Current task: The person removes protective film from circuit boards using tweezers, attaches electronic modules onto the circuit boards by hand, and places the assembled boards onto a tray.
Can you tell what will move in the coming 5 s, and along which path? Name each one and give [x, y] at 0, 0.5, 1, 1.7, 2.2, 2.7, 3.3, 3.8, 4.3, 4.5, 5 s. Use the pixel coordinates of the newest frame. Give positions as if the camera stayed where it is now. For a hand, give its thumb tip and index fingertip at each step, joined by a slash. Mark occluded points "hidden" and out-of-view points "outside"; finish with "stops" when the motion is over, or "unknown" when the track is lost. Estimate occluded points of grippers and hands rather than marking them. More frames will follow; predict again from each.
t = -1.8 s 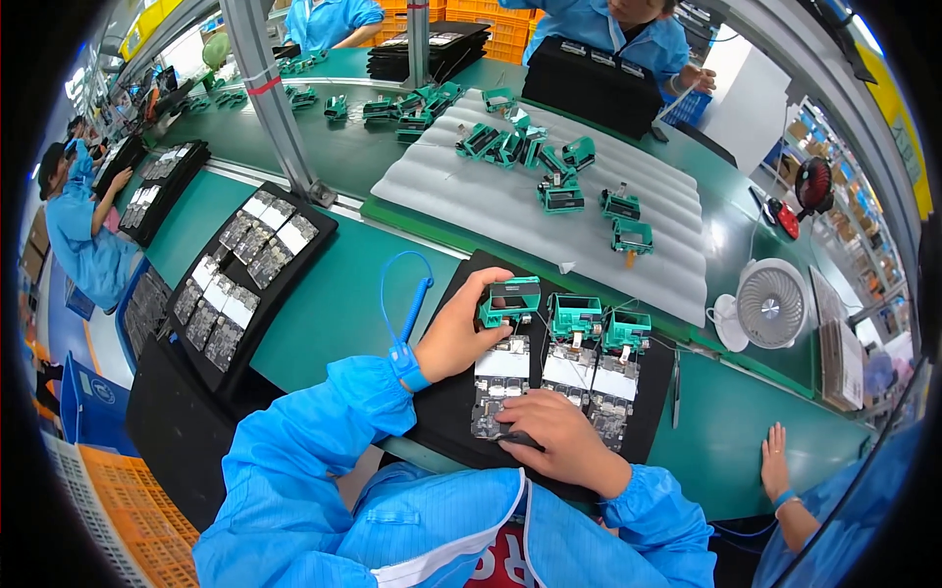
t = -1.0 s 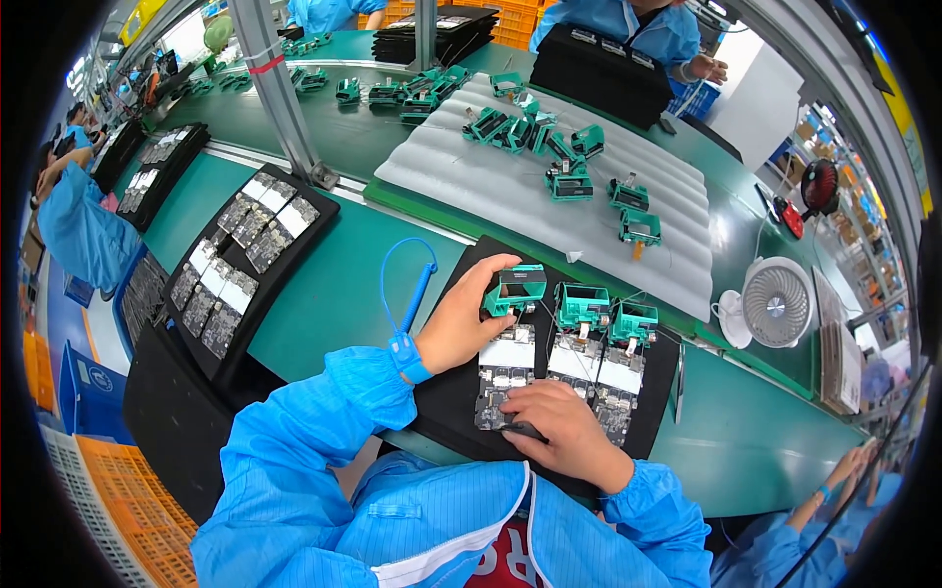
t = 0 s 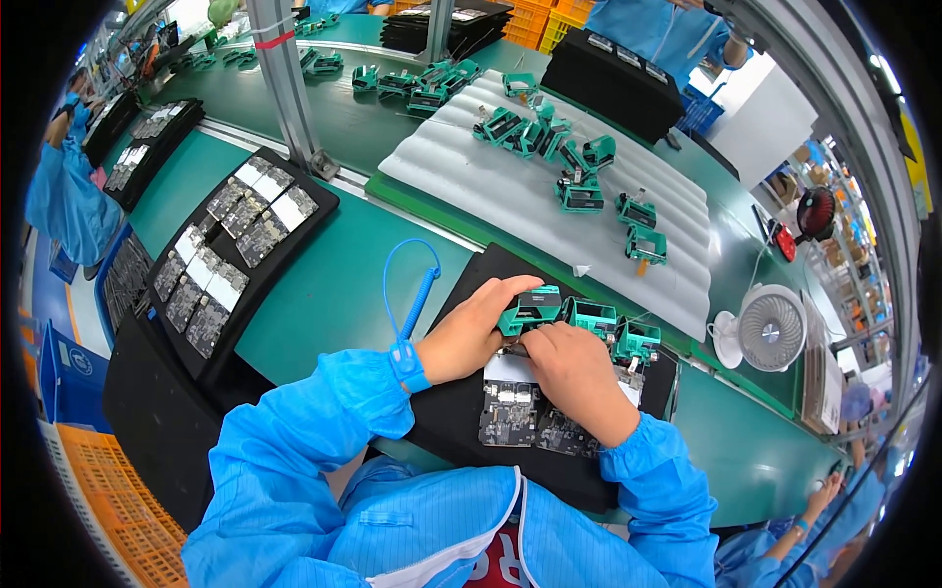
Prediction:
black foam tray: [459, 412] [459, 412] [459, 412] [562, 395] [569, 389] [700, 455] [725, 453] [735, 458] stops
green plastic module: [531, 309] [527, 308] [514, 299] [517, 301] [523, 302] [710, 405] [747, 415] [752, 421] stops
small black pressing tool: [515, 350] [595, 398] [659, 433] [650, 474] stops
left hand: [504, 333]/[536, 280] [498, 332]/[531, 283] [501, 329]/[503, 275] [490, 314]/[485, 254] [468, 286]/[469, 235] [572, 400]/[601, 361] [539, 411]/[561, 386] [523, 377]/[542, 354] [484, 310]/[493, 276] [360, 249]/[359, 198] [209, 353]/[189, 321]
right hand: [529, 360]/[529, 347] [529, 361]/[526, 348] [644, 439]/[668, 415] [600, 477]/[641, 451] [575, 470]/[590, 439] [717, 523]/[719, 503] [735, 502]/[748, 514] [684, 421]/[690, 405] [575, 365]/[567, 340] [458, 294]/[443, 274] [292, 197]/[299, 176]

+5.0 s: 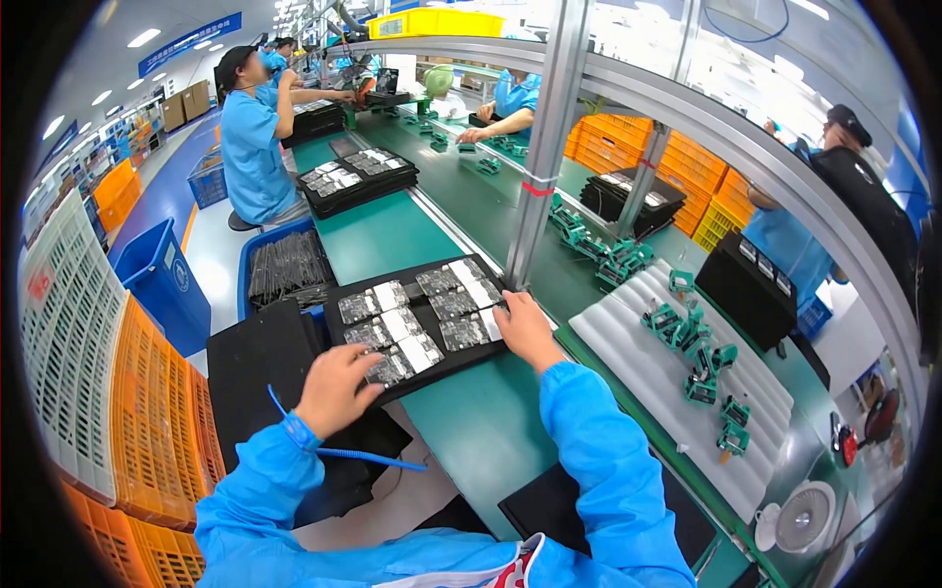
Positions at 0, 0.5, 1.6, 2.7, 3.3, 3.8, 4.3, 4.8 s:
circuit board with white label: [403, 360] [407, 360] [607, 489] stops
circuit board with white label: [464, 300] [459, 299] [634, 528] [636, 527] [636, 527] [639, 525] [625, 525] [621, 531]
circuit board with white label: [473, 329] [465, 333] [651, 557] [650, 572] [652, 556] [648, 556] [656, 553] [656, 553]
left hand: [378, 388]/[377, 357] [396, 394]/[400, 360] [519, 543]/[526, 529] [364, 509]/[362, 507] [451, 516]/[456, 503] [590, 565]/[635, 546] [580, 562]/[620, 542] [580, 528]/[617, 498]
right hand: [493, 310]/[503, 295] [485, 295]/[502, 292] [671, 516]/[683, 506] [680, 541]/[687, 529] [684, 521]/[689, 514] [631, 553]/[657, 530] [700, 560]/[716, 555] [685, 563]/[691, 567]

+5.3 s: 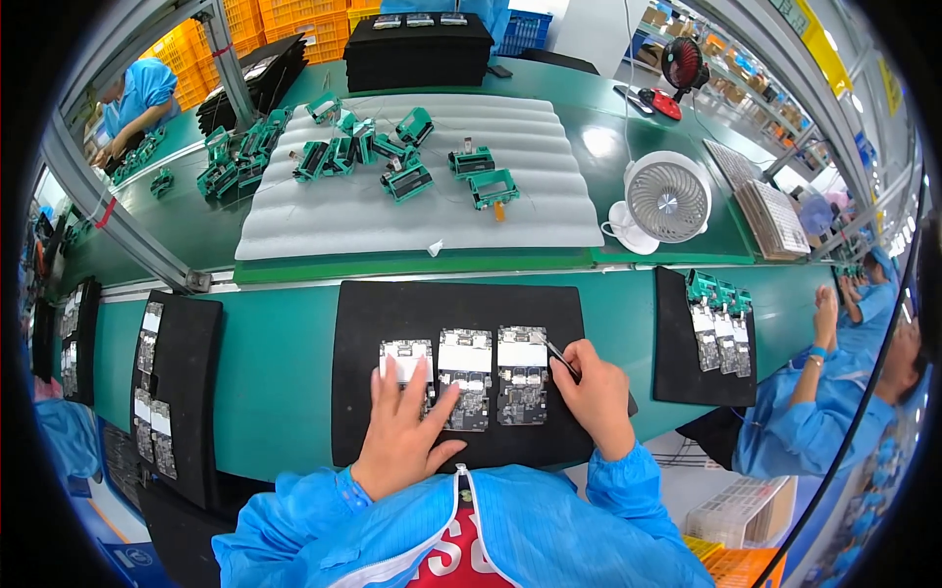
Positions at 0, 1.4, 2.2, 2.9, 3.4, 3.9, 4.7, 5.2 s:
metal tweezers: [561, 357] [501, 360] [482, 363] [420, 368] [410, 368] [442, 327] [608, 348] [608, 348]
circuit board with white label: [521, 375] [521, 375] [521, 375] [521, 375] [521, 375] [521, 375] [516, 376] [509, 391]
left hand: [462, 447]/[456, 388] [491, 445]/[501, 390] [475, 451]/[483, 397] [429, 449]/[429, 412] unknown
right hand: [554, 362]/[569, 362] [497, 369]/[503, 362] [479, 378]/[478, 360] [419, 380]/[424, 375] [417, 388]/[411, 364] [469, 357]/[468, 321] [530, 390]/[539, 364] [521, 418]/[527, 395]

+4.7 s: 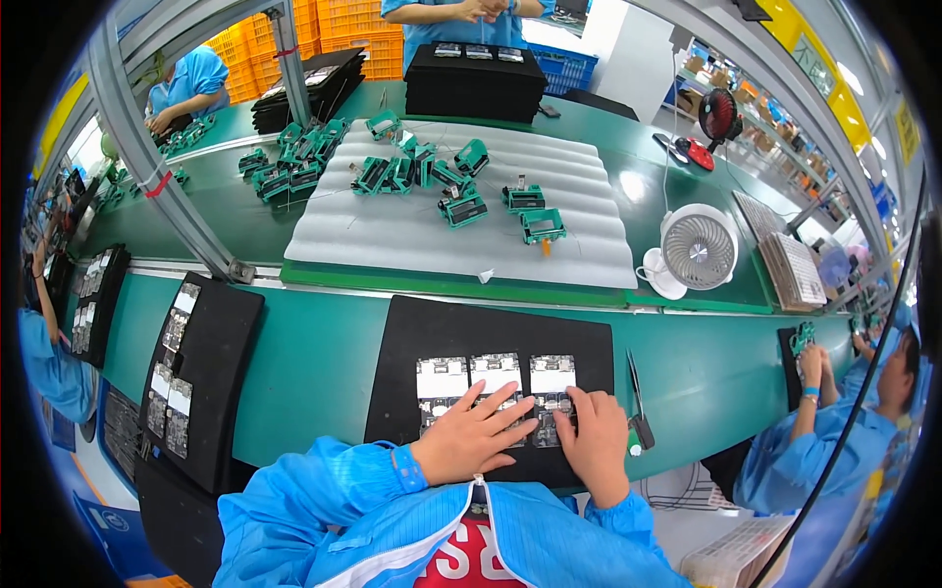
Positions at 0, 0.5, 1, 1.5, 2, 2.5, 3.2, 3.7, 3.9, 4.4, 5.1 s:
green plastic module: hidden hidden hidden hidden [279, 193] [286, 191] [284, 184] [368, 233] [431, 237] [419, 240] [417, 250]
green plastic module: hidden hidden hidden hidden hidden hidden [294, 190] [399, 230] [466, 245] [454, 243] [481, 266]
left hand: [508, 462]/[530, 423] [498, 466]/[524, 440] [516, 445]/[532, 420] [528, 444]/[549, 430] [516, 462]/[530, 449] [517, 472]/[532, 464] [519, 470]/[537, 459] [536, 442]/[549, 430] [509, 455]/[529, 443] [485, 461]/[510, 438] [425, 277]/[409, 232]
right hand: [560, 415]/[572, 392] [549, 441]/[558, 420] [560, 418]/[565, 397] [413, 294]/[409, 277] [290, 195]/[288, 181] [292, 213]/[285, 169] [305, 208]/[292, 172] [419, 249]/[384, 216] [485, 260]/[450, 229] [459, 259]/[468, 224] [557, 325]/[541, 310]

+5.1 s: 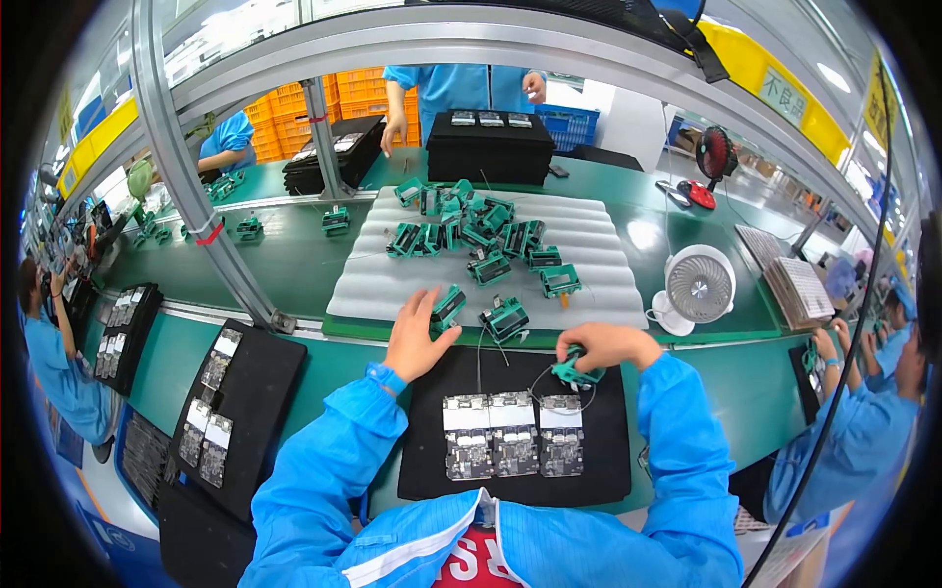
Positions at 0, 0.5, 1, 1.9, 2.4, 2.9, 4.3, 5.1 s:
small black pressing tool: hidden [647, 464] [650, 462] [655, 457] [658, 436] [603, 397] [554, 483] [564, 407]
green plastic module: [446, 307] [415, 291] [403, 291] [460, 346] stops
green plastic module: [505, 319] [505, 319] [508, 318] [511, 363] stops
left hand: [454, 331]/[439, 291] [410, 285]/[407, 272] [377, 267]/[399, 266] [567, 342]/[569, 320] [572, 374]/[584, 337] [575, 389]/[580, 347] [557, 402]/[567, 354] [547, 401]/[578, 352]
right hand: [574, 368]/[560, 356] [563, 334]/[562, 318] [523, 337]/[509, 292] [655, 457]/[668, 443] [647, 445]/[652, 435] [591, 410]/[591, 401] [553, 492]/[554, 475] [570, 418]/[570, 409]

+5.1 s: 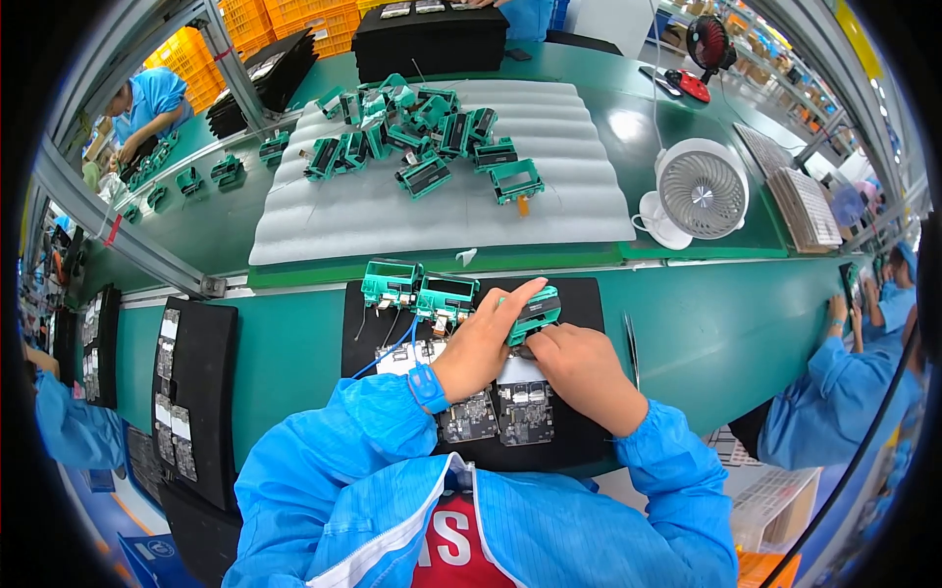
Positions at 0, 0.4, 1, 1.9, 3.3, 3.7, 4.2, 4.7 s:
small black pressing tool: [525, 350] [528, 346] [594, 383] [464, 376] [475, 421] [475, 420] [475, 419] [465, 346]
circuit board with white label: [467, 412] [467, 412] [467, 412] [467, 412] [462, 384] [463, 383] [465, 384] [468, 394]
green plastic module: [446, 298] [446, 298] [458, 295] [477, 289] [456, 303] [455, 304] [463, 305] [463, 306]
left hand: [507, 337]/[541, 277] [511, 338]/[544, 277] [496, 295]/[497, 234] [473, 312]/[477, 260] [461, 334]/[452, 270] [462, 337]/[451, 268] [465, 333]/[462, 262] [461, 334]/[464, 263]
right hand: [536, 360]/[535, 349] [544, 354]/[541, 347] [585, 387]/[590, 380] [464, 394]/[468, 377] [471, 429]/[473, 416] [471, 428]/[472, 416] [471, 428]/[472, 415] [474, 355]/[473, 342]

